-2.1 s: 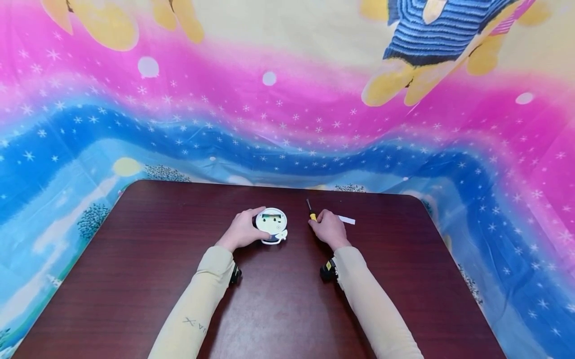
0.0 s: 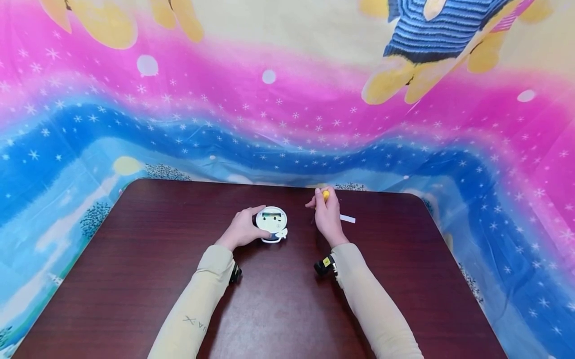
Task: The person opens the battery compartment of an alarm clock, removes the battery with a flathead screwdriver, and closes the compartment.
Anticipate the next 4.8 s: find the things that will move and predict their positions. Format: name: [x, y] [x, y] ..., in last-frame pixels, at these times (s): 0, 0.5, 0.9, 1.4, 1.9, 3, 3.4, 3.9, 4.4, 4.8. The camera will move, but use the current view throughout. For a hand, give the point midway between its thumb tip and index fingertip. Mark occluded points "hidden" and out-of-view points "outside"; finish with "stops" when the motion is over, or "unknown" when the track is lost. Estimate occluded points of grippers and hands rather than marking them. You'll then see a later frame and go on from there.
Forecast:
yellow-handled flathead screwdriver: [323, 198] [321, 195] [315, 198] [307, 201] [301, 200] [288, 204] [288, 204] [287, 204] [296, 203] [299, 207]
right hand: [320, 193] [316, 187] [318, 189] [307, 186] [305, 185] [295, 189] [292, 189] [295, 193] [306, 193] [316, 196]

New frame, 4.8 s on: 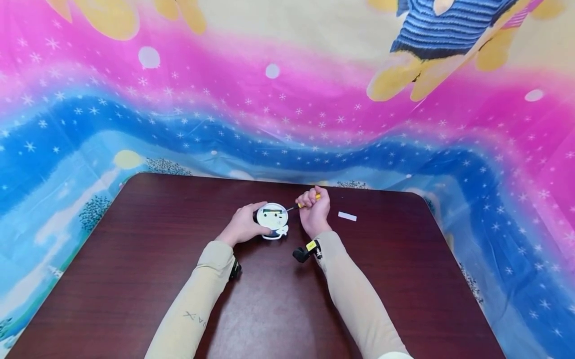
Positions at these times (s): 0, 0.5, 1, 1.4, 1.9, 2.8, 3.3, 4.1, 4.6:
yellow-handled flathead screwdriver: [301, 204] [304, 206] [304, 205] [301, 203] [300, 202] [312, 206] [320, 202] [324, 200] [328, 201]
right hand: [318, 194] [322, 197] [322, 195] [319, 192] [316, 191] [328, 189] [330, 187] [325, 191] [331, 192]

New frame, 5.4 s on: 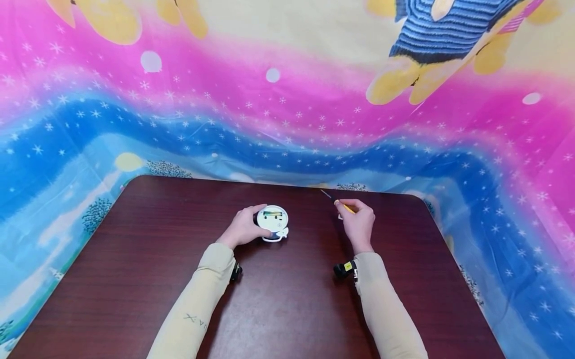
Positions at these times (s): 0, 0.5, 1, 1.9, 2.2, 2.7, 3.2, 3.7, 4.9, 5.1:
yellow-handled flathead screwdriver: [340, 203] [344, 205] [352, 207] [366, 213] [366, 219] [367, 222] stops
right hand: [341, 201] [350, 206] [357, 211] [373, 212] [373, 216] [373, 221] [372, 223] [372, 223] [367, 213] [363, 210]

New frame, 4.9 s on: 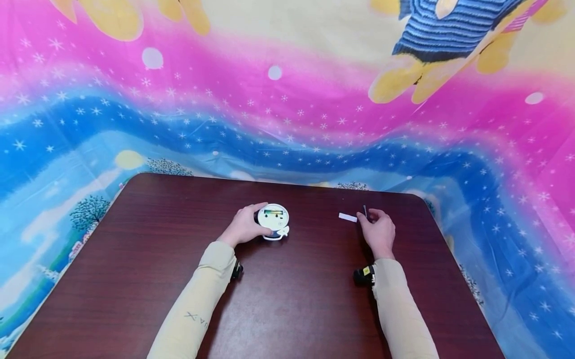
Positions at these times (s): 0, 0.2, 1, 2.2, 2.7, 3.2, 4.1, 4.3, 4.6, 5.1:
right hand: [368, 212] [364, 209] [344, 203] [317, 204] [293, 211] [288, 217] [285, 216] stops

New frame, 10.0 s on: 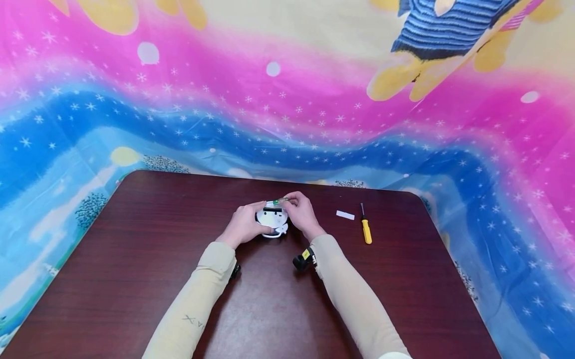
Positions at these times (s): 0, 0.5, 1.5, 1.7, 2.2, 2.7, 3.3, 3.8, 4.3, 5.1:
green and gold battery: [281, 200] [286, 201] [300, 198] [306, 198] [324, 196] [341, 195] [357, 199] [367, 206] [374, 211] [375, 222]
right hand: [285, 200] [289, 198] [301, 193] [307, 192] [328, 190] [345, 189] [361, 194] [372, 200] [379, 206] [379, 218]

